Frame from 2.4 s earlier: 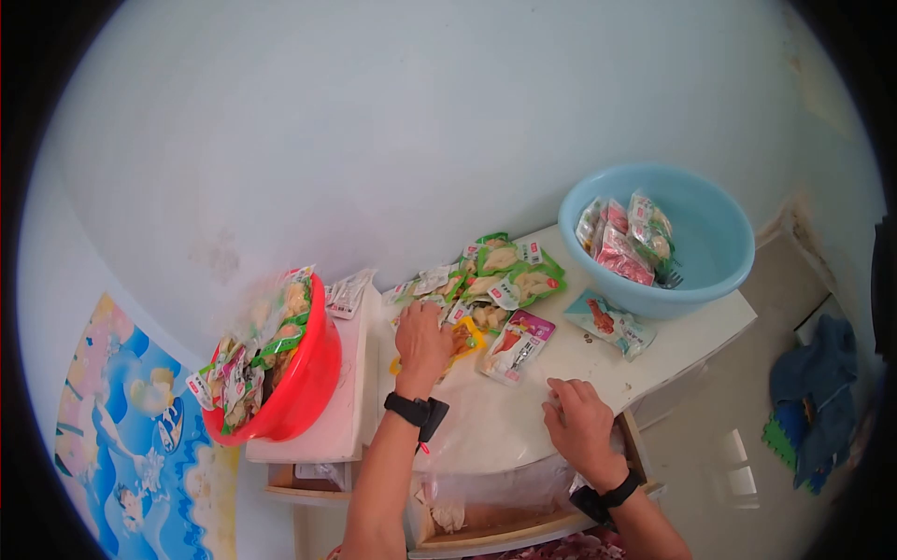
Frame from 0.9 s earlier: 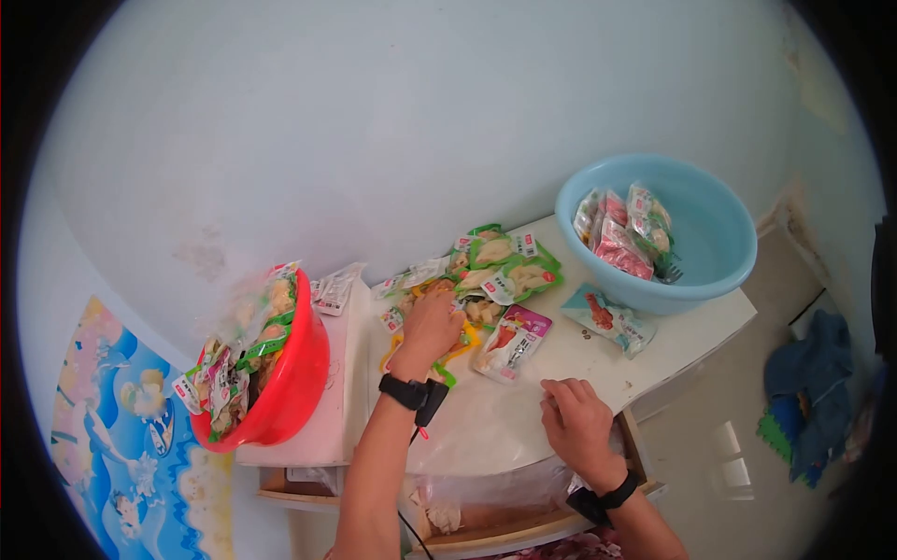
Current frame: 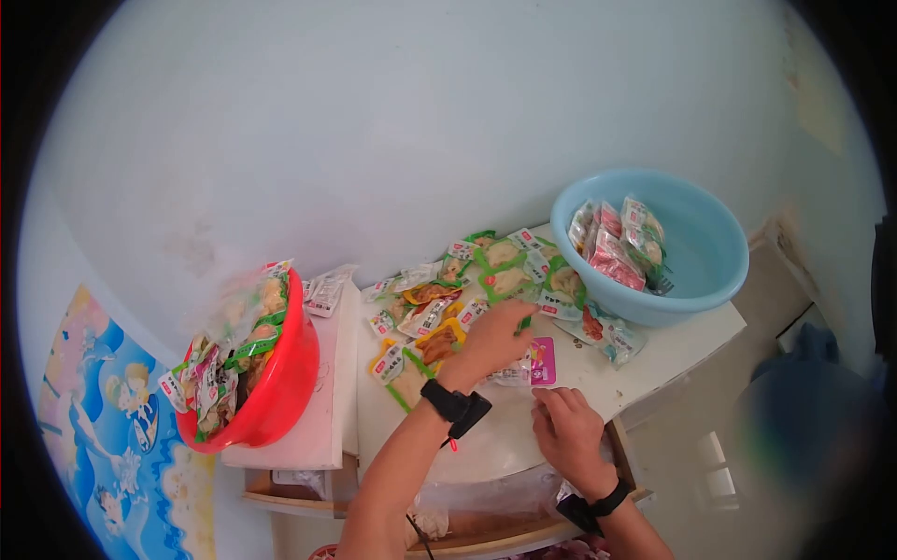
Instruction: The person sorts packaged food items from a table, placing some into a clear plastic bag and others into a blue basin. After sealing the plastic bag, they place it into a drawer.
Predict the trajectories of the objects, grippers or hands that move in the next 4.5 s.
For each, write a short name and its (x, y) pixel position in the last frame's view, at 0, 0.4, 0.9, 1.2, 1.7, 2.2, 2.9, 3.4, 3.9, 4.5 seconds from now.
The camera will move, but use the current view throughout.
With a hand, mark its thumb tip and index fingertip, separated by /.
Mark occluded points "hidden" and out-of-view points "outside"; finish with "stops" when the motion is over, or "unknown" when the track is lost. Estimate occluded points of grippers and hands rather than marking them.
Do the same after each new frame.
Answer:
green snack packet: (404, 375) (404, 375) (395, 382) (401, 378) (416, 369) (421, 358) (527, 476) (592, 473) (643, 417) (617, 413)
left hand: (528, 330)/(534, 309) (491, 398)/(487, 377) (426, 409)/(408, 376) (432, 399)/(388, 356) (424, 372)/(369, 321) (413, 355)/(379, 326) (498, 464)/(491, 414) (534, 473)/(531, 429) (532, 448)/(516, 436) (517, 439)/(511, 440)
right hand: (540, 413)/(539, 395) (539, 416)/(541, 394) (523, 424)/(532, 397) (518, 438)/(522, 413) (522, 441)/(523, 419) (522, 440)/(525, 418) (570, 427)/(547, 428) (583, 453)/(572, 455) (640, 423)/(632, 425) (615, 422)/(605, 421)

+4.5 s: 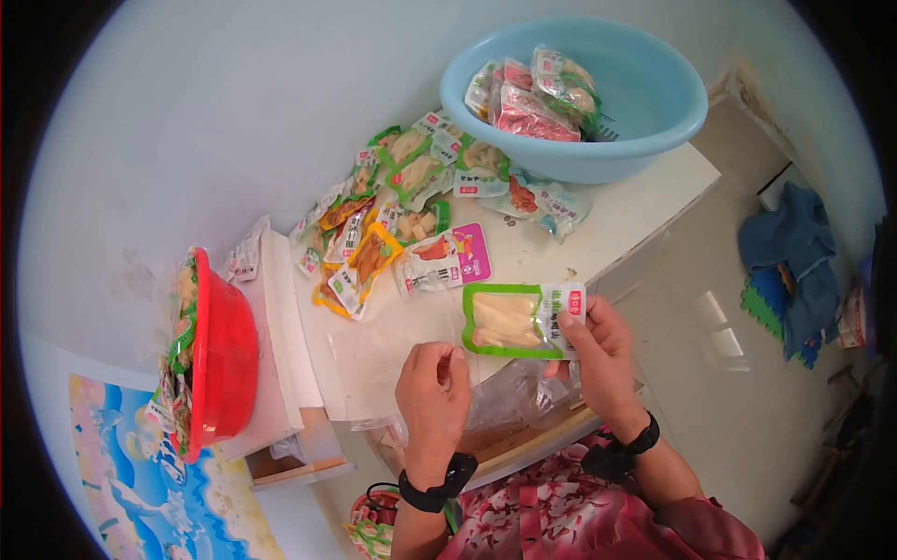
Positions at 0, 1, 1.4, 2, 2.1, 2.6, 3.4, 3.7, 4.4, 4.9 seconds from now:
clear plastic bag: (392, 361) (363, 376) (336, 383) (322, 381) (320, 380) (317, 375) (343, 375) (342, 376) (351, 395) (354, 386)
green snack packet: (523, 321) (442, 359) (406, 371) (363, 390) (363, 387) (362, 386) (365, 384) (365, 385) (382, 403) (378, 400)
green snack packet with red dot: (482, 167) (482, 167) (482, 167) (482, 167) (482, 167) (475, 152) (514, 317) (500, 331) (414, 353) (382, 356)
left hand: (458, 352)/(452, 355) (438, 376)/(436, 369) (429, 385)/(426, 381) (415, 371)/(411, 370) (416, 373)/(412, 371) (417, 376)/(413, 373) (425, 375)/(422, 370) (427, 377)/(422, 373) (472, 382)/(465, 374) (442, 386)/(431, 370)
right hand: (567, 313)/(557, 312) (483, 347)/(475, 351) (456, 372)/(461, 368) (443, 278)/(447, 273) (464, 233)/(468, 227) (476, 192)/(482, 165) (561, 329)/(538, 318) (542, 336)/(526, 326) (454, 369)/(446, 346) (463, 349)/(446, 325)

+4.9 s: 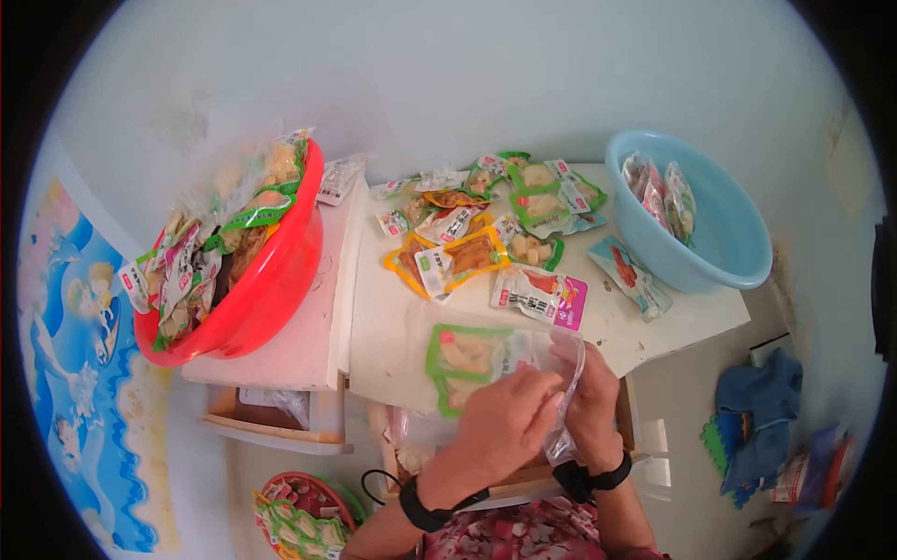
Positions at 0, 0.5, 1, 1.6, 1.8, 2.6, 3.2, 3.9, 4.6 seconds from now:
clear plastic bag: (498, 370) (502, 370) (523, 365) (518, 367) (515, 368) (520, 375) (524, 383) (506, 383) (537, 378)
green snack packet: (460, 393) (490, 397) (505, 398) (496, 395) (497, 397) hidden hidden hidden hidden
green snack packet with red dot: (476, 351) (499, 354) (515, 354) (510, 350) (506, 353) hidden hidden hidden hidden
green snack packet: (541, 175) (541, 175) hidden hidden hidden (588, 200) (590, 221) (577, 189) (641, 381)
green snack packet: (548, 204) (548, 204) (564, 197) (552, 201) (548, 212) hidden hidden (491, 245) (491, 245)
left hand: (556, 398)/(555, 381) (520, 257)/(506, 249) (566, 214)/(543, 154) (556, 229)/(543, 176) (553, 241)/(542, 195) (578, 217)/(576, 190) (573, 236)/(577, 207) (586, 197)/(571, 189) (564, 417)/(547, 386)
right hand: (556, 374)/(558, 348) (588, 359)/(589, 351) (587, 360)/(590, 350) (582, 361)/(584, 352) (585, 360)/(585, 353) (583, 364)/(585, 358) (578, 369)/(578, 361) (588, 366)/(587, 360) (659, 400)/(650, 390)

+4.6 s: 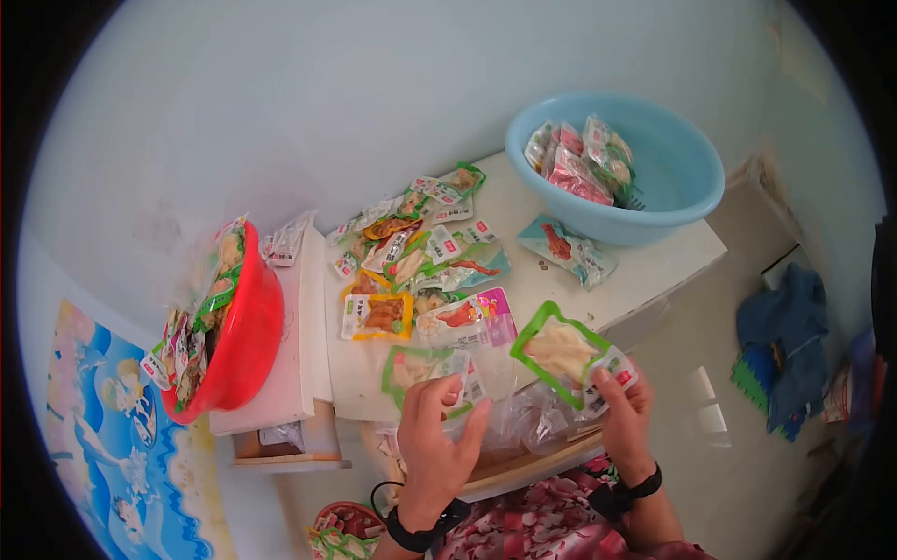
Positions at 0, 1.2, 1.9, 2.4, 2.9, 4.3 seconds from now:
clear plastic bag: (448, 375) (431, 389) (429, 367) (426, 367) (420, 370) (431, 374)
green snack packet: (572, 357) (423, 380) (409, 362) (410, 360) (413, 360) (400, 357)
green snack packet: (423, 258) (423, 258) (423, 258) (422, 259) (423, 265) (493, 382)
left hand: (487, 407)/(461, 381) (500, 429)/(501, 411) (461, 404)/(456, 396) (456, 410)/(454, 403) (459, 408)/(455, 400) (483, 415)/(479, 407)
right hand: (601, 371)/(592, 362) (448, 375)/(448, 357) (499, 283)/(497, 287) (443, 257)/(449, 238) (426, 257)/(434, 214) (524, 361)/(522, 353)

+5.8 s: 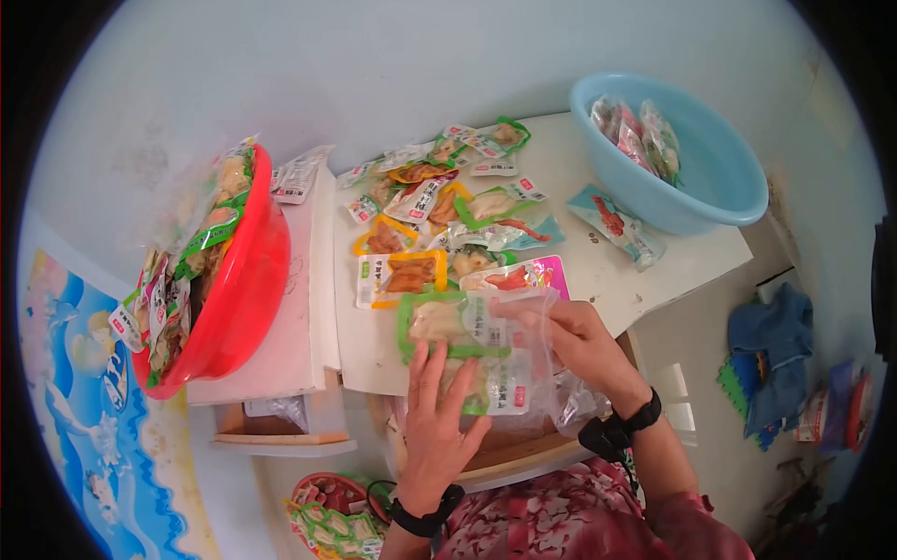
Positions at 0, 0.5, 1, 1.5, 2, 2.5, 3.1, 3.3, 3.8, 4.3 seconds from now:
clear plastic bag: (476, 350) (487, 308) (511, 307) (516, 301) (511, 295) (528, 312) (538, 317) (535, 315) (536, 299) (536, 299)
green snack packet: (448, 322) (451, 289) (474, 287) (483, 280) (476, 273) (499, 290) (509, 301) (505, 299) (474, 308) (474, 308)
green snack packet: (484, 384) (501, 344) (492, 346) (500, 345) (498, 343) (500, 352) (501, 347) (508, 350) (499, 349) (488, 347)
green snack packet with red dot: (367, 169) (367, 169) (367, 169) (376, 163) (369, 172) (360, 167) (346, 159) (413, 165) (529, 334) (514, 401)
left hand: (481, 415)/(471, 363) (500, 376)/(480, 315) (432, 263)/(409, 214) (365, 175)/(362, 168) (372, 193)/(372, 177) (368, 211)/(357, 213) (332, 164)/(325, 165) (397, 176)/(393, 186) (516, 369)/(517, 334) (466, 395)/(483, 362)
right hand: (522, 322)/(503, 315) (562, 299)/(555, 283) (594, 286)/(591, 265) (594, 291)/(590, 276) (589, 294)/(585, 282) (582, 300)/(581, 282) (584, 297)/(586, 280) (592, 307)/(592, 286) (563, 384)/(569, 348) (580, 397)/(563, 393)

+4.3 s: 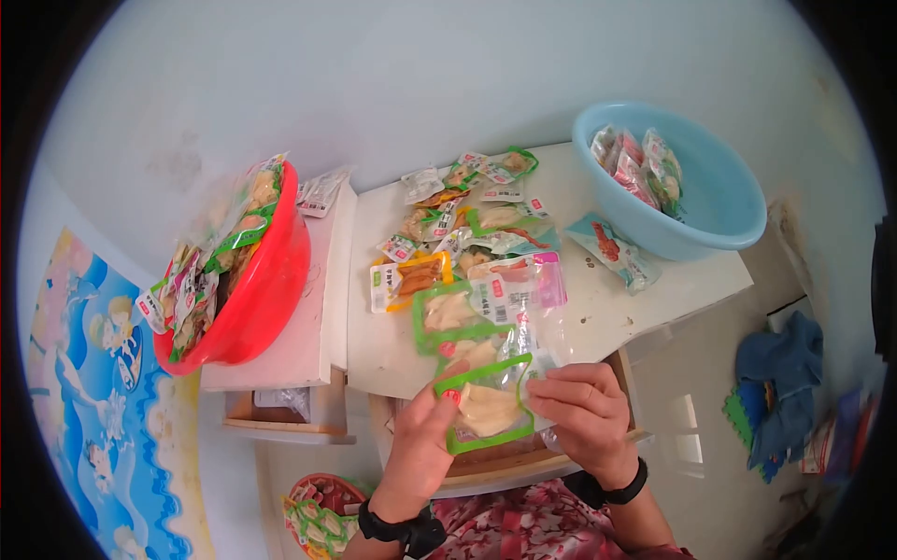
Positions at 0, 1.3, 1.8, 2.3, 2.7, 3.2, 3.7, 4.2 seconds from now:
clear plastic bag: (498, 319) (506, 317) (491, 323) (477, 329) (510, 324) (514, 327) (524, 329) (469, 307)
green snack packet: (455, 311) (480, 301) (457, 302) hidden hidden hidden hidden hidden
green snack packet with red dot: (493, 403) (599, 331) (541, 327) (455, 312) (490, 299) (480, 302) (469, 306) (455, 311)
green snack packet: (506, 216) (506, 216) (506, 216) (506, 216) (506, 216) (520, 209) (545, 236) (584, 338)
left hand: (448, 392)/(470, 367) (574, 375)/(545, 322) (551, 354)/(557, 327) (556, 365)/(568, 324) (484, 274)/(478, 250) (523, 225)/(502, 214) (497, 245)/(534, 206) (515, 362)/(538, 309)
right hand: (557, 406)/(536, 398) (627, 343)/(619, 337) (573, 334)/(563, 330) (496, 315)/(489, 302) (589, 301)/(583, 289) (587, 305)/(584, 293) (595, 302)/(589, 294) (617, 342)/(610, 335)

